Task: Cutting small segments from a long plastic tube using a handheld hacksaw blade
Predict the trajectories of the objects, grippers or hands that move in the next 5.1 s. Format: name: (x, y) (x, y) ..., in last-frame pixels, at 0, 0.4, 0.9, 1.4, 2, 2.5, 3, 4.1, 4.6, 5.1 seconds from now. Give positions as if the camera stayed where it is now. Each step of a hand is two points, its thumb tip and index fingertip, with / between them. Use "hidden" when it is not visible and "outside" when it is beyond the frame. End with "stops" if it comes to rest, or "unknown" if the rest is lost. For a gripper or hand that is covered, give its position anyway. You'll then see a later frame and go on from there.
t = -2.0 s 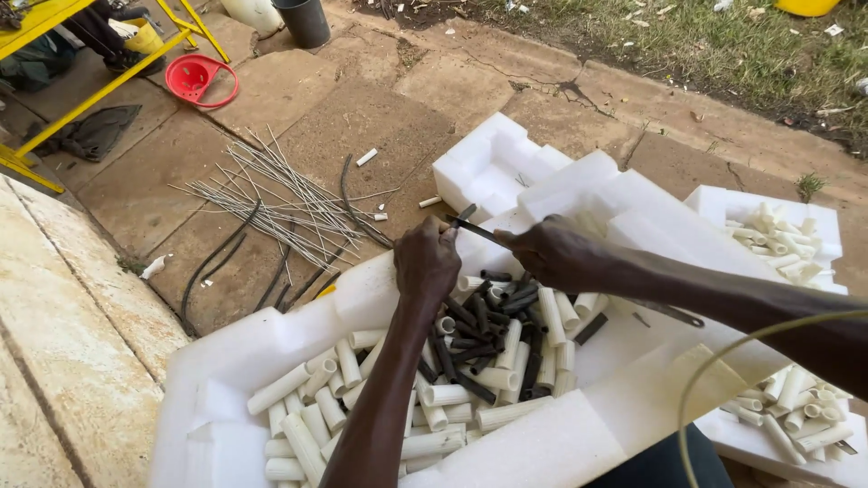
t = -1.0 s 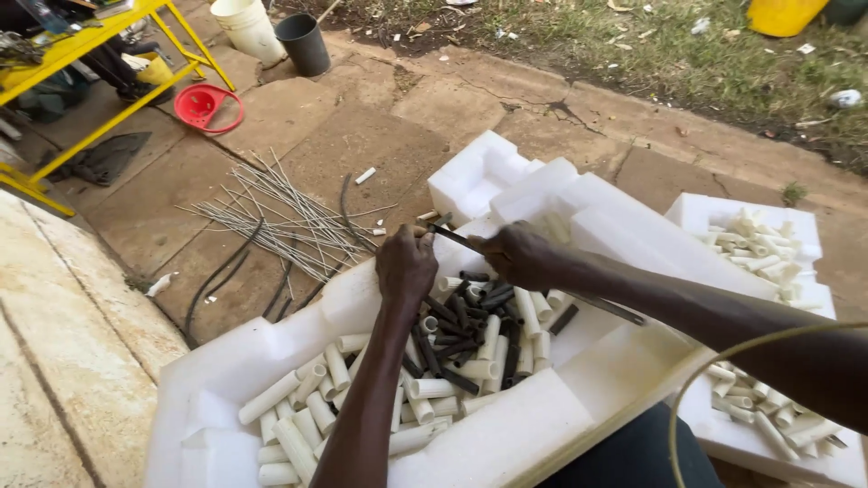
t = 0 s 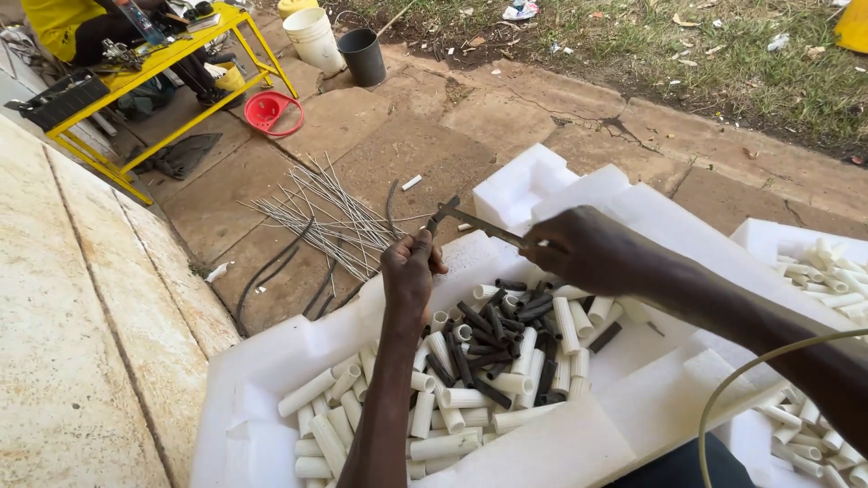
hacksaw blade: (570, 258) (520, 206) (514, 259) (516, 234) (511, 274) (513, 281) (504, 279) (523, 252) (512, 267) (525, 273)
black plastic tube: (434, 224) (466, 224) (463, 240) (465, 238) (455, 239) (467, 246) stops
left hand: (427, 231)/(439, 254) (456, 233)/(468, 233) (463, 225)/(474, 222) (462, 243)/(467, 241) (455, 240)/(464, 252) (466, 247)/(476, 268) (460, 249)/(468, 263) (458, 251)/(460, 249) (465, 256)/(464, 249) (465, 253)/(463, 250)
right hand: (526, 244)/(530, 260) (478, 189)/(481, 193) (481, 220)/(488, 250) (492, 211)/(493, 215) (475, 259)/(495, 272) (478, 270)/(494, 282) (475, 270)/(491, 284) (486, 233)/(496, 253) (479, 248)/(499, 266) (484, 254)/(507, 270)

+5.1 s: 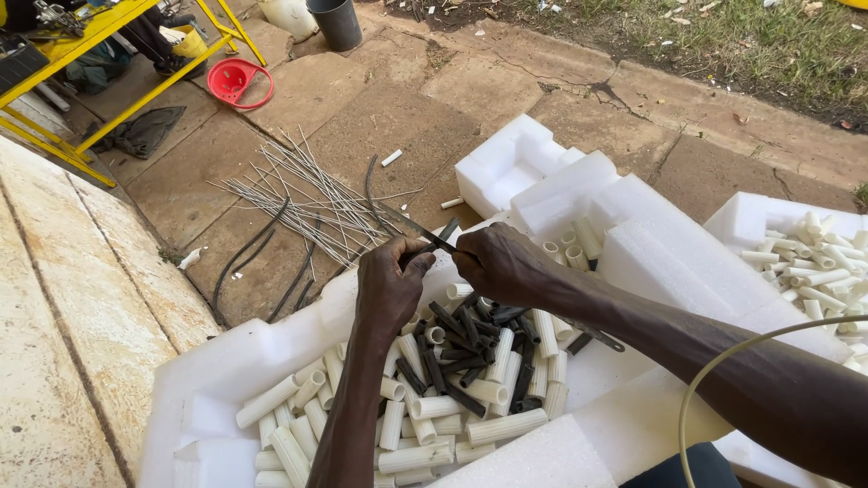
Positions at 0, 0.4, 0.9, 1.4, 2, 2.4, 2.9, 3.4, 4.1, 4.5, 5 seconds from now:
hacksaw blade: (498, 275) (498, 276) (507, 286) (500, 280) (495, 269) (500, 258) (485, 285) (473, 290) (491, 306) (484, 301) (485, 251)
left hand: (432, 254)/(431, 250) (437, 255)/(437, 251) (430, 250)/(429, 248) (427, 248)/(429, 248) (425, 245)/(435, 241) (435, 249)/(439, 255) (425, 260)/(433, 266) (427, 262)/(435, 272) (428, 261)/(433, 265) (421, 264)/(426, 267) (421, 256)/(425, 263)
right hand: (454, 255)/(479, 272) (456, 256)/(477, 273) (453, 264)/(478, 281) (453, 258)/(463, 276) (445, 251)/(451, 266) (459, 246)/(466, 249) (453, 282)/(468, 285) (448, 275)/(458, 288) (459, 278)/(478, 301) (445, 283)/(469, 299) (448, 231)/(465, 242)

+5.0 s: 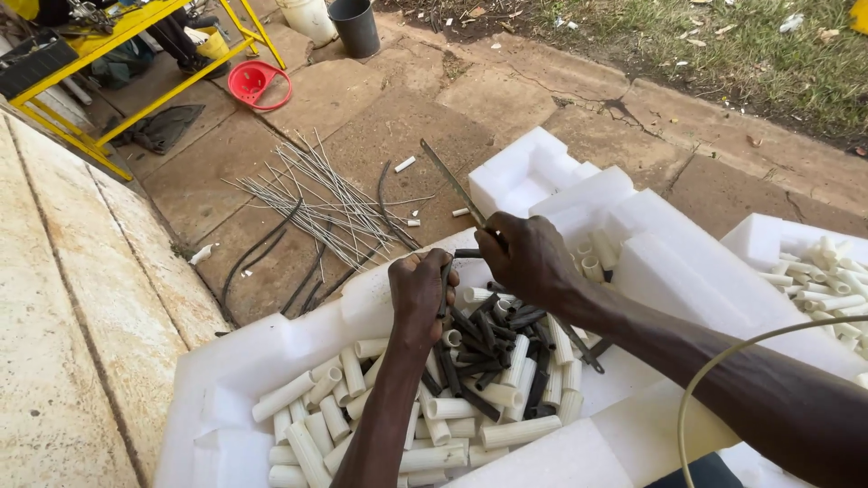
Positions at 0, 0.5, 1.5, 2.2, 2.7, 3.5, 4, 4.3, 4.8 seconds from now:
hacksaw blade: (510, 255) (520, 270) (521, 272) (516, 268) (539, 246) (525, 257) (516, 277) (519, 282) (522, 269)
black plastic tube: (453, 256) (449, 273) (440, 286) (456, 288) (468, 250) (466, 240) (463, 236) (467, 237) (478, 243)
left hand: (447, 257)/(451, 265) (463, 251)/(464, 260) (439, 223)/(441, 244) (445, 217)/(494, 270) (479, 257)/(475, 240) (462, 246)/(458, 240) (464, 244)/(455, 245) (464, 242)/(454, 245) (484, 243)/(475, 251)
right hand: (475, 234)/(490, 246) (470, 258)/(478, 267) (478, 245)/(480, 262) (454, 266)/(460, 273) (496, 218)/(503, 234) (495, 242)/(484, 226) (478, 263)/(468, 253) (484, 263)/(476, 264) (496, 251)/(490, 244)

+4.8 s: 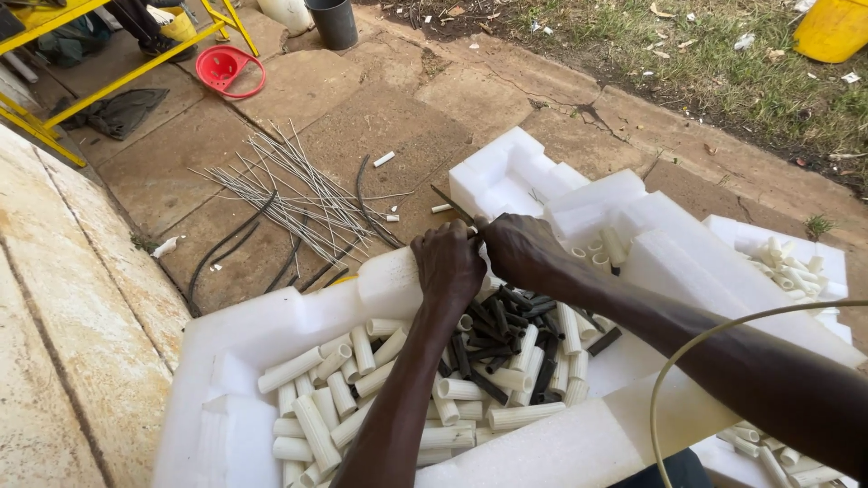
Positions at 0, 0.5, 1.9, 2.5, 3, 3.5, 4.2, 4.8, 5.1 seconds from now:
hacksaw blade: (517, 260) (531, 266) (559, 300) (538, 286) (549, 282) (547, 286) (520, 262) (542, 287) (520, 268)
right hand: (492, 242)/(485, 236) (501, 245)/(496, 253) (525, 279)/(511, 274) (496, 262)/(498, 278) (514, 263)/(501, 255) (515, 265)/(507, 260) (486, 247)/(481, 245) (509, 274)/(502, 267) (494, 252)/(476, 256)

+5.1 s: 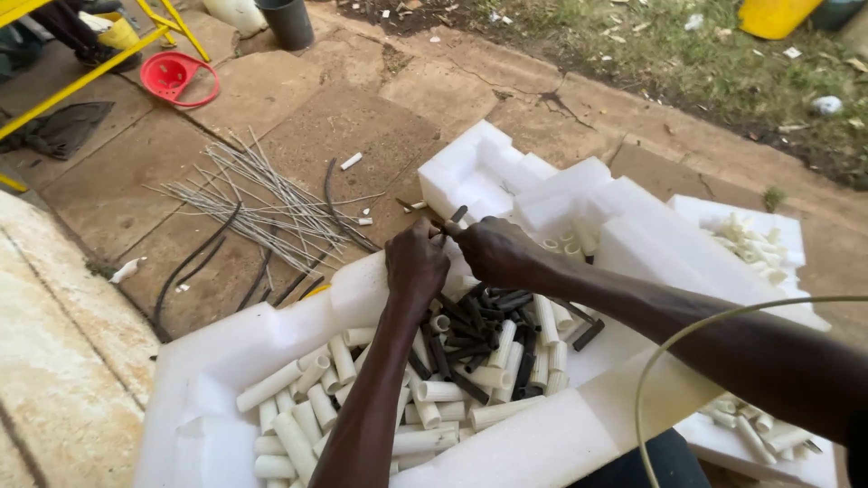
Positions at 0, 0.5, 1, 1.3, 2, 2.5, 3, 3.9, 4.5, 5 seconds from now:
hacksaw blade: (495, 262) (494, 262) (495, 256) (552, 294) (496, 261) (586, 296) (556, 258) (488, 227) (497, 208) (490, 249)
black plastic tube: (446, 226) (442, 226) (449, 222) (452, 227) (441, 223) (452, 229) (410, 205) (467, 212) (439, 226) (442, 227)
left hand: (442, 235)/(439, 241) (439, 232)/(436, 234) (441, 231)/(440, 233) (442, 232)/(440, 232) (435, 232)/(434, 232) (442, 227)/(443, 228) (403, 211)/(402, 206) (457, 224)/(461, 208) (432, 233)/(432, 223) (432, 235)/(435, 226)
right hand: (467, 248)/(450, 254) (468, 254)/(455, 244) (465, 246)/(454, 238) (505, 281)/(494, 274) (464, 249)/(456, 251) (523, 275)/(506, 274) (500, 238)/(483, 226) (447, 192)/(460, 227) (478, 183)/(471, 191) (460, 241)/(478, 251)

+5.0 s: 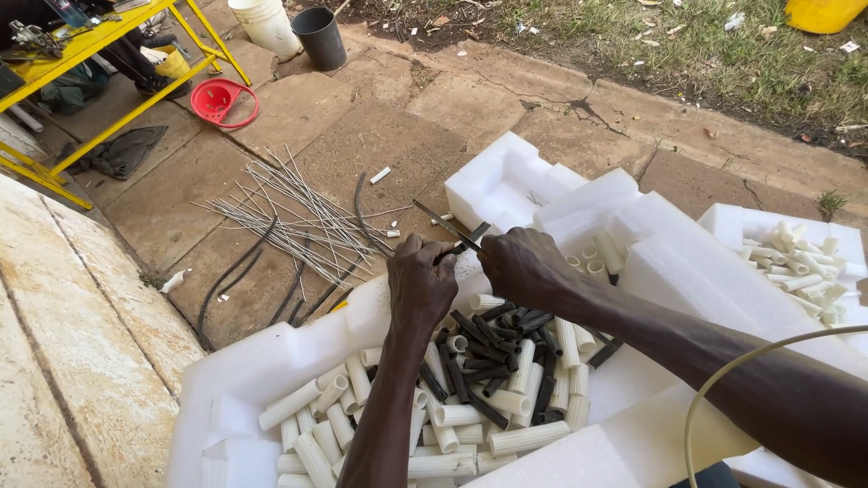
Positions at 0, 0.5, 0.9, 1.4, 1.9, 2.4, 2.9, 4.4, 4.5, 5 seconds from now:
hacksaw blade: (509, 270) (505, 275) (531, 294) (527, 295) (551, 318) (579, 336) (630, 319) (506, 276) (503, 276) (589, 326)
right hand: (478, 262)/(497, 271) (482, 267)/(495, 274) (491, 278)/(501, 285) (497, 291)/(506, 295) (504, 305)/(512, 306) (541, 330)/(554, 334) (570, 293)/(563, 320) (472, 260)/(489, 276) (474, 269)/(487, 279) (541, 306)/(560, 318)

